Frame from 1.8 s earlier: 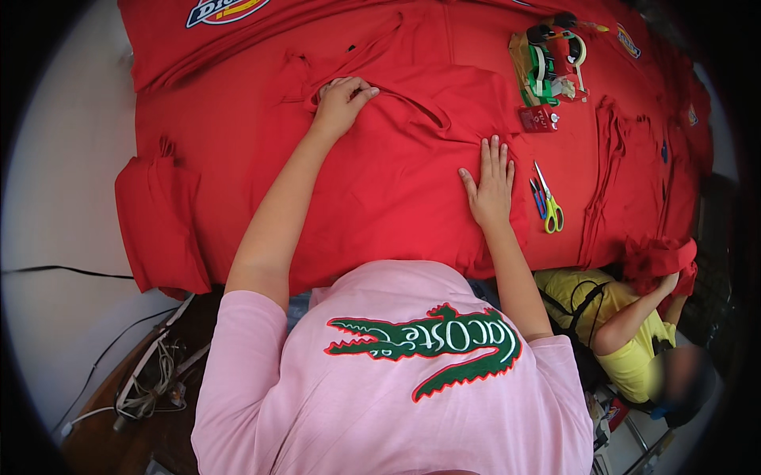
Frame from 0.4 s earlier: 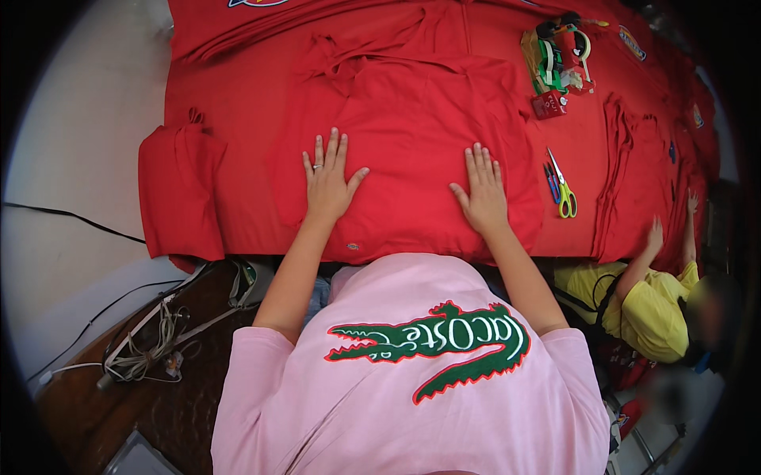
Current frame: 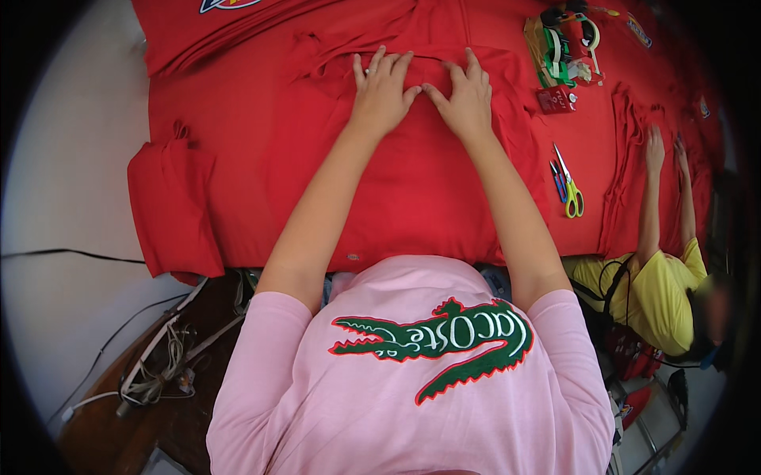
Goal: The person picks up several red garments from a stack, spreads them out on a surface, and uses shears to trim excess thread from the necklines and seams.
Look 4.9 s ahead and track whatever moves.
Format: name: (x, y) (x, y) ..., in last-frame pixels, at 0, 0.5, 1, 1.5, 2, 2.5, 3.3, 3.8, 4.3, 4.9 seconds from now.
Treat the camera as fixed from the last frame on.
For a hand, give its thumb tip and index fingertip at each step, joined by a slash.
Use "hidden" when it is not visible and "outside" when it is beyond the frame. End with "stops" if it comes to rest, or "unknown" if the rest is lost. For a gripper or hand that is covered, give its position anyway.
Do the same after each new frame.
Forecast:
red T-shirt: (416, 166) (409, 159) (404, 157) (427, 157) (429, 148) (431, 151) (416, 154) (403, 157) stops
small piece of masking tape: hidden hidden hidden hidden (596, 72) (601, 81) (448, 72) (430, 84) (429, 84) (416, 84)
left hand: (414, 87)/(410, 64) (420, 73)/(415, 77) (410, 67)/(413, 73) (400, 65)/(404, 70) (405, 68)/(406, 75) (410, 69)/(409, 77) (420, 79)/(413, 78) stops
right hand: (435, 85)/(447, 67) (441, 76)/(444, 71) (442, 79)/(452, 65) (531, 63)/(537, 59) (599, 71)/(596, 72) (600, 85)/(611, 82) (466, 77)/(481, 69) (436, 88)/(448, 86) (431, 88)/(442, 87) (413, 90)/(429, 91)

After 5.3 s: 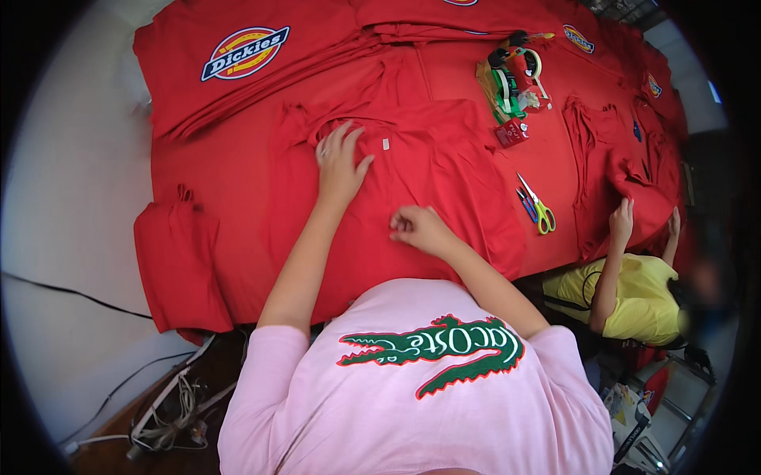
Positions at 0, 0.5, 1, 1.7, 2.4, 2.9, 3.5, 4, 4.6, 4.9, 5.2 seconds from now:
red T-shirt: (386, 196) (405, 220) (419, 274) (429, 270) (537, 356) (548, 464) (545, 466) outside outside outside (549, 454)
small piece of masking tape: (385, 144) (385, 144) (401, 252) (410, 259) (500, 398) outside hidden hidden hidden outside (569, 434)
left hand: (369, 157)/(357, 134) (322, 214)/(318, 214) (334, 320)/(337, 313) (336, 296)/(344, 286) (468, 251)/(472, 226) (589, 415)/(581, 426) (627, 422)/(624, 421) outside outside (604, 456)/(600, 462) (585, 438)/(585, 437)
right hand: (398, 237)/(403, 226) (493, 206)/(495, 210) (498, 296)/(501, 294) (511, 256)/(510, 256) (583, 404)/(596, 392) outside outside outside outside outside (551, 430)/(555, 428)

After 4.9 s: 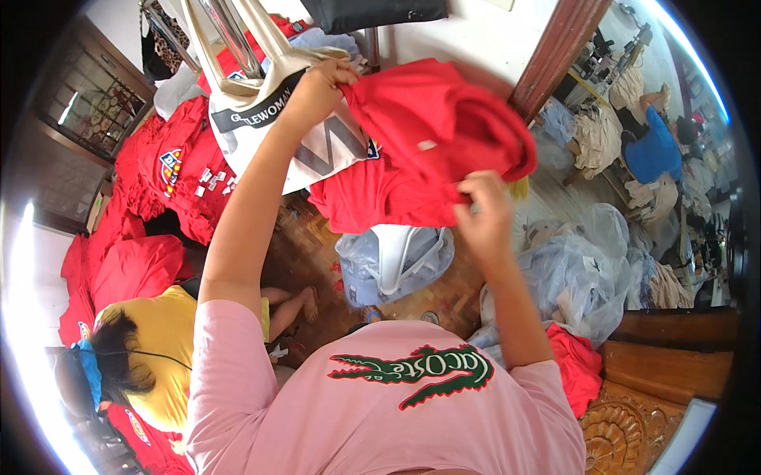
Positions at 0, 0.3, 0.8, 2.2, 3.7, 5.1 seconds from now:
red T-shirt: (440, 131) (421, 167) (417, 166) hidden hidden hidden
red T-shirt: hidden hidden hidden outside outside (349, 471)
blue thread snips: (257, 463) (257, 463) (257, 463) (257, 463) (262, 464) outside
small piece of masking tape: (426, 145) (370, 186) (370, 186) hidden hidden hidden
left hand: (340, 93)/(356, 86) (358, 135)/(358, 131) (366, 221)/(348, 175) outside outside outside
right hand: (463, 201)/(465, 189) (386, 235)/(378, 231) (379, 174)/(379, 155) (286, 422)/(273, 416) (259, 454)/(255, 456) outside

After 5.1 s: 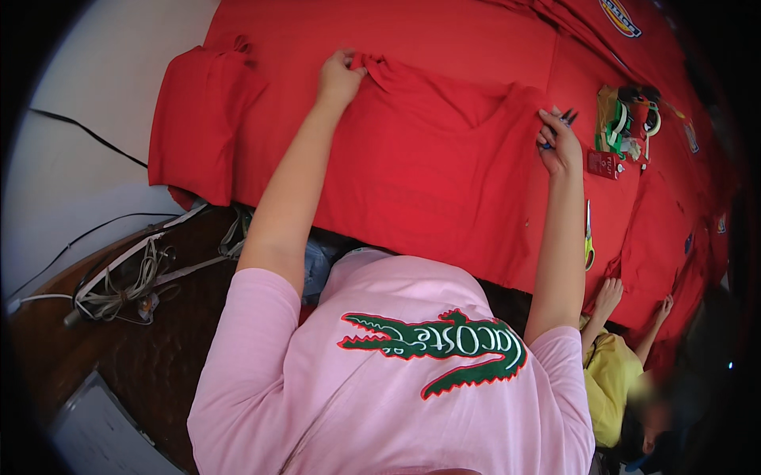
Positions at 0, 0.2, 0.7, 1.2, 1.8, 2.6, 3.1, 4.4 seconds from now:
red T-shirt: (428, 172) (416, 185) (409, 191) (415, 193) (412, 187) (437, 168) (451, 166) (433, 129)
blue thread snips: (559, 128) (577, 185) (558, 247) (532, 241) (549, 249) (551, 240) (553, 234) hidden
left hand: (363, 67)/(355, 52) (328, 95)/(333, 85) (282, 175)/(285, 168) (338, 161)/(332, 149) (306, 192)/(300, 183) (389, 158)/(392, 139) (323, 146)/(332, 130) (296, 141)/(296, 133)
right hand: (545, 112)/(551, 112) (552, 181)/(558, 178) (543, 236)/(543, 231) (514, 240)/(524, 236) (538, 240)/(540, 240) (538, 219)/(534, 193) (547, 224)/(555, 226) (571, 251)/(575, 237)

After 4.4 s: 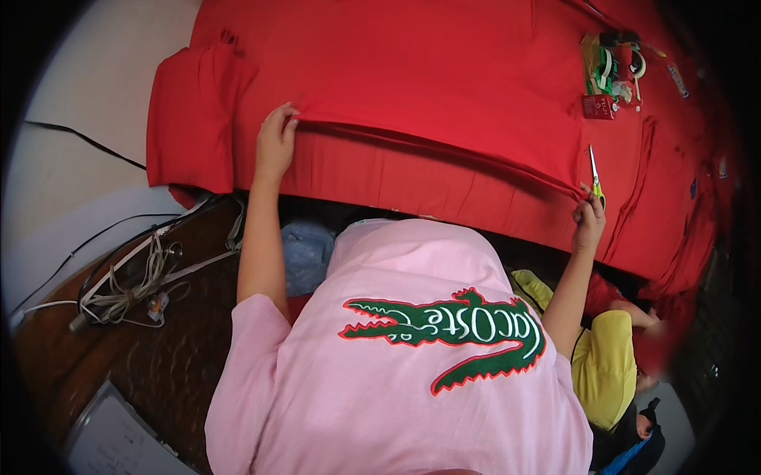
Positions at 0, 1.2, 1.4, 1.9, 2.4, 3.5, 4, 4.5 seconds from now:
red T-shirt: (428, 89) (452, 88) (452, 88) (451, 85) (447, 80) (462, 94) (443, 102) (432, 101)
blue thread snips: hidden (576, 185) (579, 185) (498, 128) (464, 132) (581, 189) (582, 198) (582, 198)
left hand: (294, 119)/(292, 112) (436, 109)/(440, 99) (441, 108)/(442, 97) (442, 107)/(436, 97) (440, 107)/(442, 100) (440, 128)/(438, 120) (423, 192)/(421, 187) (416, 196)/(415, 178)
right hand: (582, 200)/(583, 186) (569, 185)/(581, 179) (574, 182)/(584, 179) (489, 129)/(496, 122) (455, 135)/(457, 137) (580, 172)/(589, 171) (453, 174)/(455, 161) (456, 192)/(455, 193)

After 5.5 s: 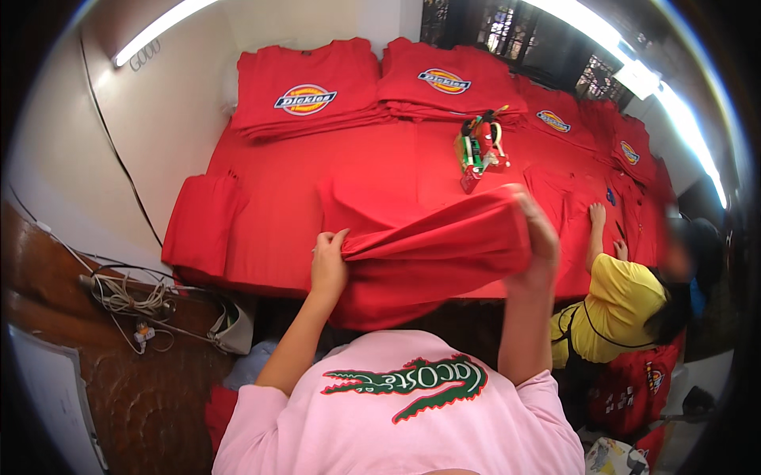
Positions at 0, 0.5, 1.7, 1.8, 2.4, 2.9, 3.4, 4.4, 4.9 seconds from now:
red T-shirt: (422, 255) (379, 243) (487, 288) (506, 276) (443, 134) (396, 192) (404, 153) (370, 231) (365, 229)
left hand: (347, 255)/(351, 233) (321, 271)/(366, 204) (382, 256)/(389, 252) (353, 178)/(361, 181) (180, 94)/(186, 58) (147, 155)/(156, 133) (157, 190)/(145, 176) (279, 296)/(271, 295) (300, 270)/(295, 259)
right hand: (513, 206)/(494, 191) (433, 293)/(437, 274) (570, 263)/(567, 258) (598, 307)/(596, 304) (690, 182)/(692, 167) (656, 119)/(652, 101) (637, 196)/(644, 182) (466, 304)/(476, 305) (448, 251)/(454, 248)

